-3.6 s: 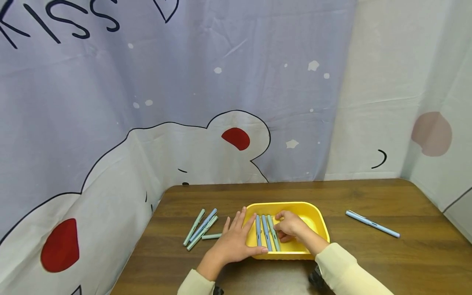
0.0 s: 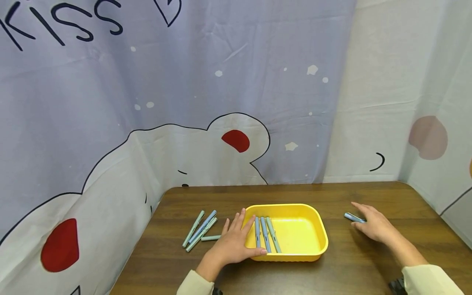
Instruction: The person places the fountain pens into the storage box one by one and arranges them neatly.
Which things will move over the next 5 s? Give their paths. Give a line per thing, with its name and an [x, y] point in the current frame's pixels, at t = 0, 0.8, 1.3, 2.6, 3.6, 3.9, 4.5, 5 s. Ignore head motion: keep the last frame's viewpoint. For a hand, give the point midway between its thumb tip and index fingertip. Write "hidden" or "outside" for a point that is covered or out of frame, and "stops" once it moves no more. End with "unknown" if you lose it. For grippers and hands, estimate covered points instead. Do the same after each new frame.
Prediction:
light blue fountain pen: [358, 220] [360, 221] [360, 221] [363, 223] [340, 224] [330, 225] [313, 224] [304, 224]
right hand: [347, 211] [348, 216] [349, 217] [343, 208] [329, 205] [322, 209] [304, 208] [297, 210]

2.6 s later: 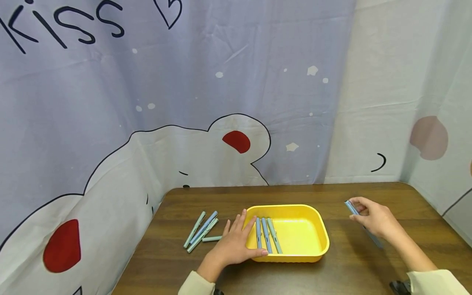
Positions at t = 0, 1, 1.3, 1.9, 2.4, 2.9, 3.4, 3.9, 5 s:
light blue fountain pen: [364, 224] [340, 224] [330, 225] [312, 223] [305, 224] [297, 225] [292, 228] [288, 231] [281, 234]
right hand: [344, 209] [330, 205] [323, 209] [305, 209] [297, 211] [290, 213] [285, 216] [281, 220] [275, 225]

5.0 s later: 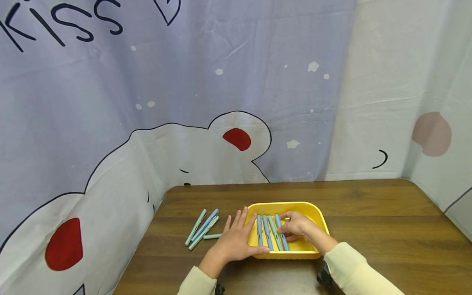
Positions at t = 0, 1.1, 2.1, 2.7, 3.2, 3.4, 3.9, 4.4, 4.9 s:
right hand: [276, 223] [277, 225] [303, 213] [307, 220] [308, 228] stops

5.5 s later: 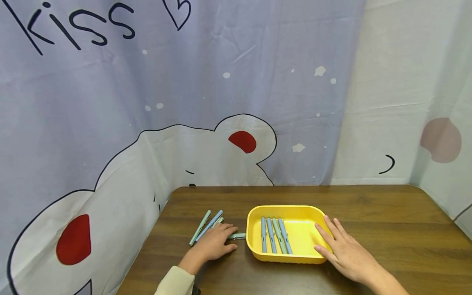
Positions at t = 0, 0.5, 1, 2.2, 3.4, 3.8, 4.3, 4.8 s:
light green fountain pen: [232, 236] [234, 236] [232, 237] [241, 232] [277, 220] [289, 224] [299, 228] [303, 231]
left hand: [235, 235] [237, 236] [229, 235] [245, 221] [280, 213] [289, 215] [297, 217] [301, 219]

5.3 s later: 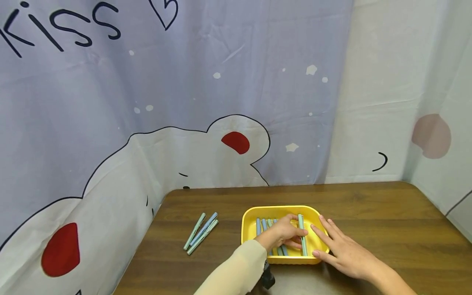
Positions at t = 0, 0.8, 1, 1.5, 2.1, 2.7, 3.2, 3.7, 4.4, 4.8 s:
left hand: [301, 224] [303, 226] [304, 226] [296, 224] [270, 214] [235, 210] [213, 207] [199, 210] [193, 214] [195, 217]

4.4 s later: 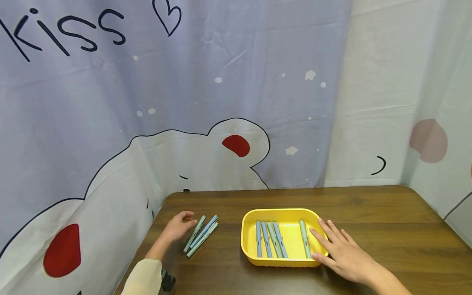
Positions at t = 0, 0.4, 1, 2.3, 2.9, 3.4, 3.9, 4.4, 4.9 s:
light green fountain pen: [194, 234] [194, 234] [194, 233] [191, 227] [203, 225] [215, 227] [229, 230] [240, 230] [254, 230]
left hand: [193, 216] [195, 219] [197, 221] [194, 217] [206, 214] [218, 212] [231, 214] [242, 215] [255, 216]

